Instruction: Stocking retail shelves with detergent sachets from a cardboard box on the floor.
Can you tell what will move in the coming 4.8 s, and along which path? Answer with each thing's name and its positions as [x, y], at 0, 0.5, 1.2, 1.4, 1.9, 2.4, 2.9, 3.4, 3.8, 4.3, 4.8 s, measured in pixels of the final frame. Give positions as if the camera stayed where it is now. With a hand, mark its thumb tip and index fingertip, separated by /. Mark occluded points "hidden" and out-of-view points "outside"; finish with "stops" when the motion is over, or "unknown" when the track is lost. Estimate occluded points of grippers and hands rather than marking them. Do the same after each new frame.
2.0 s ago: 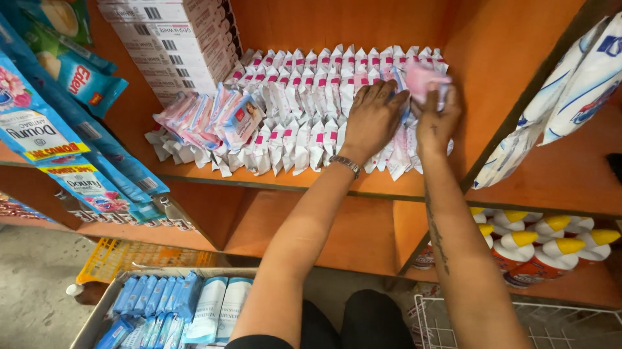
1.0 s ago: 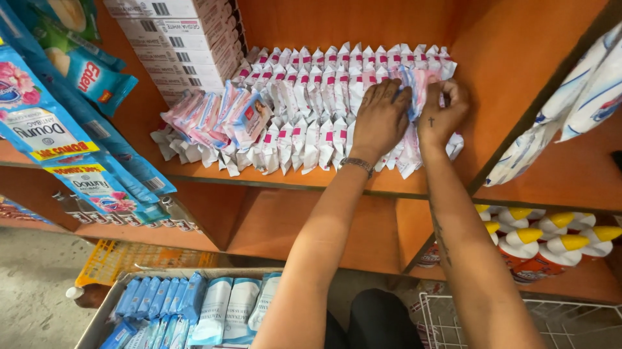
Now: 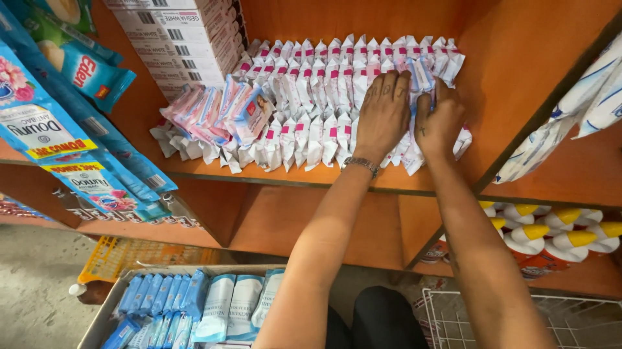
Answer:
pink and blue sachet: [423, 76] [420, 74] [408, 87] [408, 87] [408, 87] hidden hidden hidden hidden hidden hidden
pink and blue sachet: [251, 116] [251, 116] [251, 116] [250, 114] [248, 106] [394, 94] [453, 93] [437, 79] [425, 103] stops
pink and blue sachet: [238, 107] [238, 107] [238, 107] [238, 107] [238, 107] [238, 107] [238, 107] [238, 107] [238, 107] [238, 107] [271, 108]
left hand: [405, 103]/[405, 74] [408, 105]/[405, 103] [327, 126]/[326, 103] [261, 119]/[240, 92] [266, 120]/[263, 107] [383, 95]/[376, 65] [413, 111]/[425, 79] [410, 111]/[422, 82] [406, 108]/[421, 77] [341, 118]/[321, 74] [280, 114]/[269, 95]
right hand: [428, 94]/[431, 74] [429, 93]/[430, 81] [409, 104]/[432, 68] [383, 108]/[388, 78] [326, 129]/[321, 106] [399, 109]/[417, 90] [445, 95]/[464, 86] [433, 98]/[439, 74] [433, 99]/[444, 74] [404, 98]/[417, 56] [319, 131]/[315, 93]

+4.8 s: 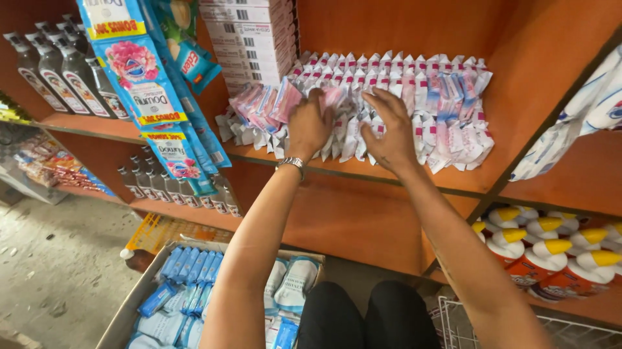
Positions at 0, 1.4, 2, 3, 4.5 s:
pink and blue sachet: [328, 99] [490, 86] [486, 89] [486, 89] hidden
pink and blue sachet: [287, 100] [287, 100] [287, 100] [403, 91] [500, 81]
left hand: [328, 111]/[321, 94] [460, 112]/[479, 91] [414, 113]/[421, 77] [379, 94]/[386, 73] [477, 105]/[485, 88]
right hand: [363, 125]/[364, 92] [483, 111]/[500, 88] [482, 99]/[513, 74] [422, 101]/[446, 68] [495, 111]/[495, 102]

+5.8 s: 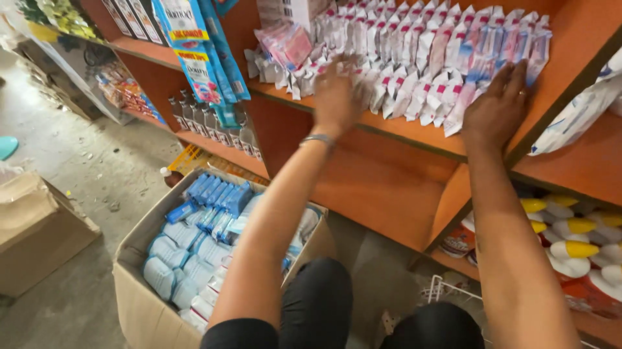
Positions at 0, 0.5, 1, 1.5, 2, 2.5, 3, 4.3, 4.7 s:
pink and blue sachet: [294, 46] [301, 43] [375, 58] [507, 93] [543, 79] [534, 79] [537, 87] stops
pink and blue sachet: hidden hidden [294, 38] [294, 38] [294, 38] [294, 38] [291, 44] [520, 83] [533, 78]
left hand: [363, 83]/[353, 60] [298, 59]/[285, 46] [380, 59]/[374, 53] [513, 94]/[508, 87] [530, 83]/[537, 75] [480, 94]/[492, 67] [281, 47]/[269, 37] [533, 95]/[526, 80] [540, 88]/[543, 72]
right hand: [493, 93]/[511, 66] [490, 94]/[502, 69] [441, 112]/[447, 83] [483, 127]/[527, 92] [487, 133]/[546, 82] [482, 131]/[535, 89] [444, 124]/[492, 89] [488, 142]/[544, 100] [489, 136]/[549, 92]

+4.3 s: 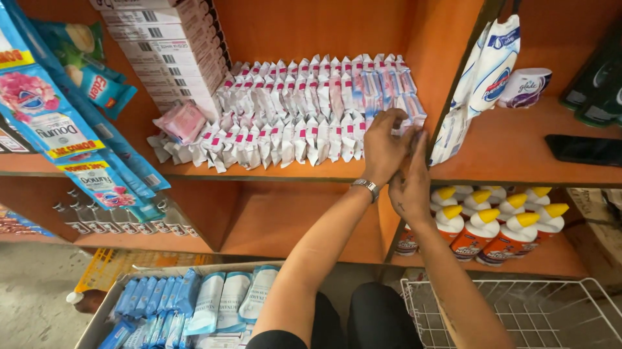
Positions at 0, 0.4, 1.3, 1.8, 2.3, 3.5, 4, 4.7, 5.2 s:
pink and blue sachet: [186, 121] [186, 121] [180, 128] [190, 127] [313, 119] [389, 118] [373, 118] stops
pink and blue sachet: hidden hidden hidden [168, 125] [168, 125] [168, 125] [168, 125] [173, 119] [341, 125]
left hand: [414, 127]/[405, 117] [416, 118]/[412, 106] [202, 125]/[185, 109] [197, 138]/[193, 127] [314, 130]/[309, 123] [398, 126]/[402, 104] [302, 114]/[286, 98] [178, 128]/[159, 123] [336, 140]/[327, 131]
right hand: [397, 171]/[424, 131] [396, 166]/[425, 125] [352, 170]/[379, 131] [300, 185]/[301, 149] [317, 189]/[313, 155] [382, 169]/[392, 134] [366, 172]/[376, 136] [283, 193]/[275, 158] [339, 181]/[354, 143]

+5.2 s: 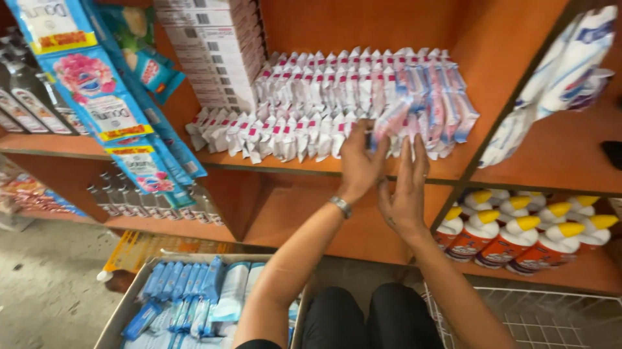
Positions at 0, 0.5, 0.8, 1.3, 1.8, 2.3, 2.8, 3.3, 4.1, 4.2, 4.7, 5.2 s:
pink and blue sachet: [391, 120] [428, 121] [427, 107] [427, 108] hidden hidden hidden hidden hidden hidden hidden hidden
bunch of blue sachets: [187, 316] [187, 316] [187, 316] [187, 316] [187, 316] [187, 316] [187, 316] [187, 316] [197, 314] [193, 309] [202, 303] [193, 311]
dark blue sachet: [141, 321] [141, 321] [141, 321] [141, 321] [141, 321] [141, 321] [141, 321] [141, 321] [141, 321] [150, 310] [173, 294] [168, 312]
left hand: [385, 135]/[376, 126] [428, 143]/[420, 116] [424, 144]/[432, 106] [428, 125]/[432, 102] [381, 182]/[386, 153] [234, 314]/[227, 297] outside outside [192, 311]/[187, 314] [180, 311]/[177, 309] [185, 305]/[176, 306] [175, 319]/[179, 318]
right hand: [384, 178]/[406, 139] [427, 165]/[443, 128] [437, 166]/[441, 124] [423, 161]/[435, 123] [375, 189]/[380, 164] [248, 309]/[237, 298] outside outside/[220, 346] [212, 336]/[220, 308] [215, 334]/[221, 306] [217, 324]/[221, 299] [215, 323]/[214, 302]

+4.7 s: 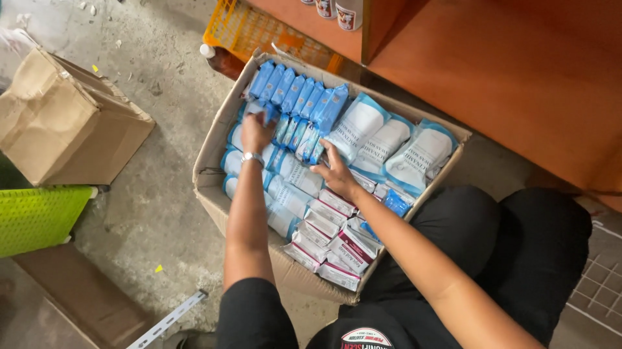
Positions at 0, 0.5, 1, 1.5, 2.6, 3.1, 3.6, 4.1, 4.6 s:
bunch of blue sachets: [299, 138] [290, 144] [287, 160] [288, 161] outside outside outside stops
dark blue sachet: [266, 113] [264, 139] [275, 170] [271, 168] outside outside outside stops
left hand: [274, 124]/[263, 120] [264, 138]/[267, 136] [260, 164]/[271, 164] [281, 167]/[284, 165] outside outside unknown
right hand: [312, 167]/[318, 139] [312, 169]/[312, 141] [296, 162]/[302, 150] [300, 152]/[301, 137] outside outside unknown

